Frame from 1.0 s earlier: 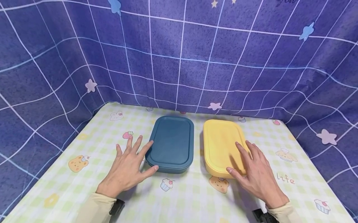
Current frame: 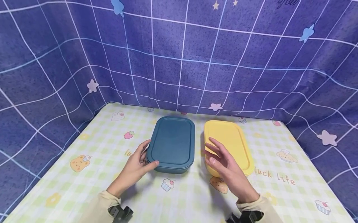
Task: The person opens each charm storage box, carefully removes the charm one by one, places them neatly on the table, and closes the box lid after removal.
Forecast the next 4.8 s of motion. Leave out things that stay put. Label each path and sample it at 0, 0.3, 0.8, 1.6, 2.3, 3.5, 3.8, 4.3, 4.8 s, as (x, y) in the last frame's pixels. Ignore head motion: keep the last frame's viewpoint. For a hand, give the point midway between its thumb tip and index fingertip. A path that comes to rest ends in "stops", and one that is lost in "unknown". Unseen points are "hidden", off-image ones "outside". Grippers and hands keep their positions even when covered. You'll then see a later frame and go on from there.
dark blue box lid: (172, 142) (172, 142) (172, 143) (172, 141) (171, 136) (171, 121) (171, 117) (168, 123) (165, 133)
left hand: (151, 150) (151, 150) (153, 153) (152, 153) (149, 143) (147, 130) (144, 128) (139, 125) (140, 130)
right hand: (205, 148) (192, 150) (182, 151) (179, 152) (182, 144) (191, 130) (191, 131) (196, 129) (193, 133)

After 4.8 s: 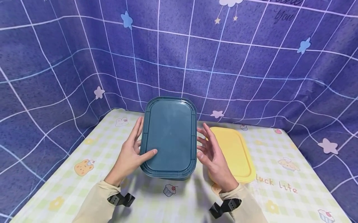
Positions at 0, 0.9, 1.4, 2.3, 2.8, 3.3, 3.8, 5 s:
dark blue box lid: (169, 137) (162, 142) (137, 142) (122, 146) (121, 149) stops
left hand: (145, 134) (143, 142) (117, 142) (106, 143) (104, 145) (111, 135) (142, 135) (211, 151)
right hand: (196, 137) (192, 140) (197, 142) (198, 144) (199, 145) (200, 145) (202, 146) (235, 145)

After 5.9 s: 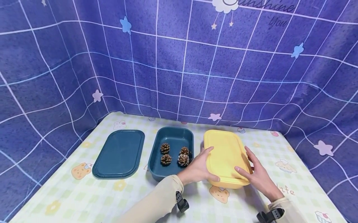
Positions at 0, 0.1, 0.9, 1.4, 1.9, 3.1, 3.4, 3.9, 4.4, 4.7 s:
yellow box lid: (227, 156) (226, 156) (228, 155) (230, 154) (233, 151) (235, 143) (237, 139) (238, 130) (241, 132) (238, 143)
left hand: (212, 162) (213, 163) (213, 166) (215, 162) (216, 155) (207, 149) (208, 144) (205, 138) (206, 139) (209, 142)
right hand: (236, 156) (236, 156) (238, 154) (245, 149) (251, 147) (262, 149) (266, 145) (264, 149) (260, 146) (259, 146)

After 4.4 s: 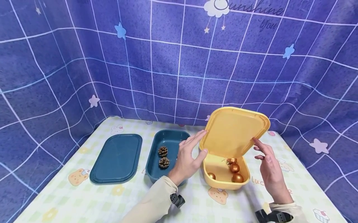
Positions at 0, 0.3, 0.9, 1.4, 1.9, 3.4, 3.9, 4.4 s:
yellow box lid: (235, 132) (233, 143) (237, 147) (247, 144) (262, 144) (267, 159) stops
left hand: (203, 141) (205, 143) (210, 147) (196, 145) (157, 141) (149, 157) stops
right hand: (255, 145) (255, 145) (248, 148) (257, 145) (269, 145) (275, 160) (274, 160) (243, 136)

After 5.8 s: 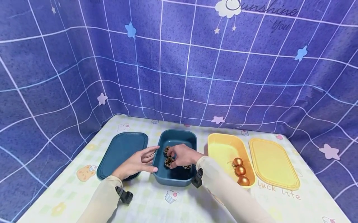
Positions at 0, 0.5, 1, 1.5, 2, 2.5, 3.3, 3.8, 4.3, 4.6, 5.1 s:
small brown pine cone: (169, 162) (169, 163) (169, 163) (171, 161) (170, 160) (166, 169) (159, 190) (161, 196) stops
right hand: (165, 162) (165, 163) (166, 163) (166, 161) (166, 161) (161, 170) (153, 192) (155, 198) (155, 196) (155, 196) (154, 193)

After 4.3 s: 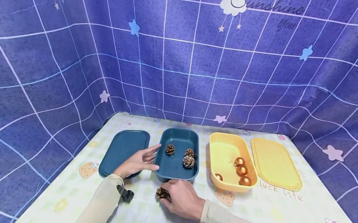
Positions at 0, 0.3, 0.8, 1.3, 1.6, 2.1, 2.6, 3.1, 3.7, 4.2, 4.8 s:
right hand: (157, 194) (157, 195) (156, 192) (153, 185) (156, 165) (160, 142) (163, 136) (164, 145) (163, 150) stops

